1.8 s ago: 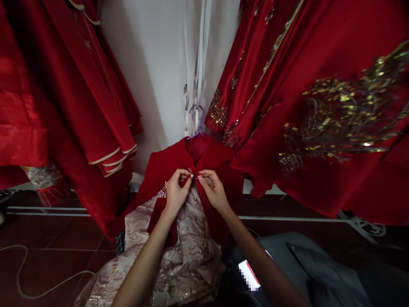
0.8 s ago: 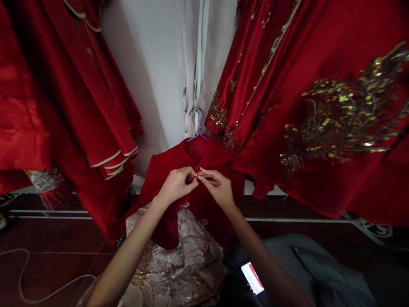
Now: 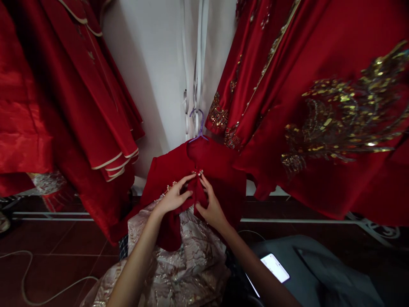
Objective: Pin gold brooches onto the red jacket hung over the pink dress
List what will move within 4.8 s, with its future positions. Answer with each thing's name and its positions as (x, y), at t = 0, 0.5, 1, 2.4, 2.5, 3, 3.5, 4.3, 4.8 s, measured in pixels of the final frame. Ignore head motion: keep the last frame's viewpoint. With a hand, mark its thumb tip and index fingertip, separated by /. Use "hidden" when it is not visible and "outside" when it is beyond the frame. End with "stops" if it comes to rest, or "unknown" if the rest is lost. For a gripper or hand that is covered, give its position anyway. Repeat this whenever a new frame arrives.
left hand: (191, 193)/(198, 177) (204, 215)/(208, 198) (178, 197)/(173, 192) (178, 191)/(178, 186) (178, 191)/(178, 186) (182, 204)/(183, 199) (188, 209)/(191, 200) (186, 210)/(185, 207) (188, 213)/(185, 206)
right hand: (197, 203)/(203, 179) (220, 204)/(226, 201) (190, 195)/(192, 190) (183, 188)/(183, 187) (183, 188)/(183, 187) (197, 198)/(194, 196) (200, 212)/(202, 210) (195, 207)/(195, 203) (194, 210)/(192, 207)

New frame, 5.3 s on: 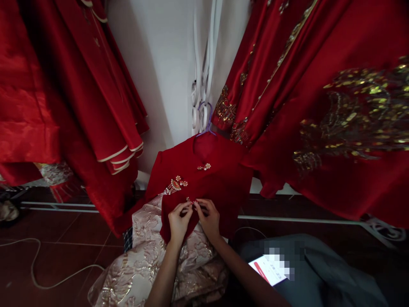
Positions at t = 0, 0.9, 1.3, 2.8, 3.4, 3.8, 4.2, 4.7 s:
left hand: (192, 209)/(192, 205) (192, 208)/(189, 203) (192, 208)/(191, 205) (182, 183)/(182, 183) (184, 176)/(193, 180) (208, 170)/(207, 167) (209, 168)/(207, 166) (204, 164)/(205, 161)
right hand: (198, 205)/(197, 202) (203, 207)/(202, 206) (201, 206)/(199, 203) (201, 212)/(201, 205) (201, 213)/(201, 205) (201, 213)/(201, 205) (201, 213)/(201, 206) (211, 173)/(212, 163)

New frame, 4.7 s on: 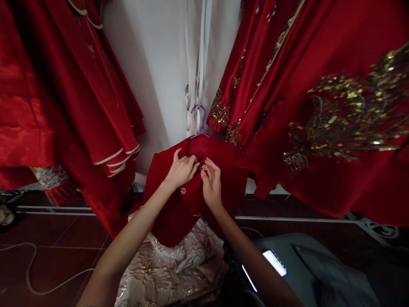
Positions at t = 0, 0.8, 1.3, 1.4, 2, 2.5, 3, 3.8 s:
red jacket with gold clasps: (195, 189) (164, 190) (149, 218) stops
pink brocade dress: (176, 267) (176, 267) (197, 233) (197, 233) (197, 231) (195, 235) (198, 240) (198, 238)
left hand: (198, 165)/(198, 162) (154, 158)/(154, 148) (138, 206)/(138, 202) (143, 203)/(145, 195) (162, 152)/(163, 154) (158, 170)/(155, 175) (206, 176)/(208, 178) (211, 183)/(215, 185)
right hand: (204, 174)/(205, 164) (224, 156)/(231, 161) (244, 160)/(242, 162) (245, 159)/(241, 160) (249, 160)/(245, 158) (258, 178)/(256, 178) (261, 172)/(257, 168) (244, 151)/(241, 149)

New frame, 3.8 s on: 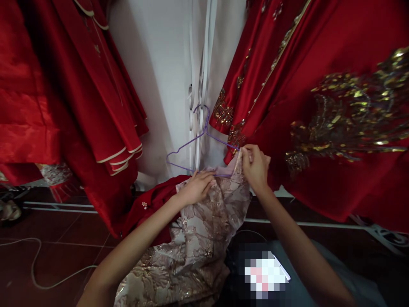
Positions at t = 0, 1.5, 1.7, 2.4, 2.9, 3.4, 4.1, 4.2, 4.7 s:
red jacket with gold clasps: (146, 213) (146, 213) (150, 219) (179, 199) (179, 200) (171, 190) (170, 186) (170, 187) (178, 188)
pink brocade dress: (198, 239) (200, 235) (200, 235) (202, 236) (182, 258) stops
left hand: (213, 184)/(216, 186) (156, 198)/(154, 167) (139, 201)/(143, 192) (190, 135)/(187, 138) (181, 149)/(181, 153) (179, 146)/(183, 149) (179, 149)/(177, 155) (181, 150)/(178, 156) (183, 164)/(182, 162)
right hand: (246, 152)/(243, 150) (242, 150)/(243, 152) (240, 151)/(242, 153) (240, 155)/(243, 157) (221, 157)/(231, 166) (201, 168)/(199, 168) (249, 146)/(249, 145) (263, 150)/(264, 150) (218, 153)/(224, 161)

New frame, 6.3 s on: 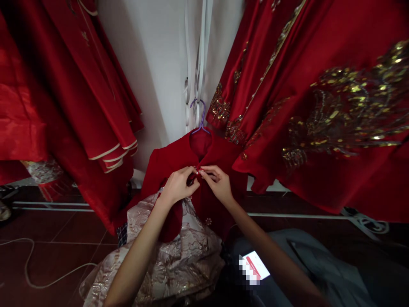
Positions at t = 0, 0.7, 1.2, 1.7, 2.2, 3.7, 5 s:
left hand: (197, 180)/(199, 176) (202, 183)/(207, 177) (183, 195)/(191, 174) (183, 213)/(186, 211) (208, 203)/(209, 197) (178, 184)/(176, 178) (191, 209)/(190, 198)
right hand: (203, 174)/(202, 169) (205, 174)/(206, 167) (203, 205)/(204, 185) (227, 185)/(226, 188) (208, 196)/(210, 192) (183, 183)/(184, 173) (201, 212)/(203, 206)

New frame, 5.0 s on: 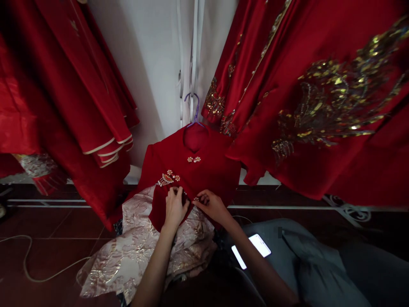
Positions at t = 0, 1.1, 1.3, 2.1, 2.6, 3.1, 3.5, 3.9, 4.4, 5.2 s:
right hand: (195, 203)/(198, 198) (190, 194)/(191, 194) (190, 195)/(191, 194) (185, 194)/(185, 193) (189, 192)/(189, 191) (188, 193)/(188, 191) (187, 194)/(188, 189) (187, 194)/(187, 190) (188, 197)/(190, 189) (191, 197)/(192, 192)

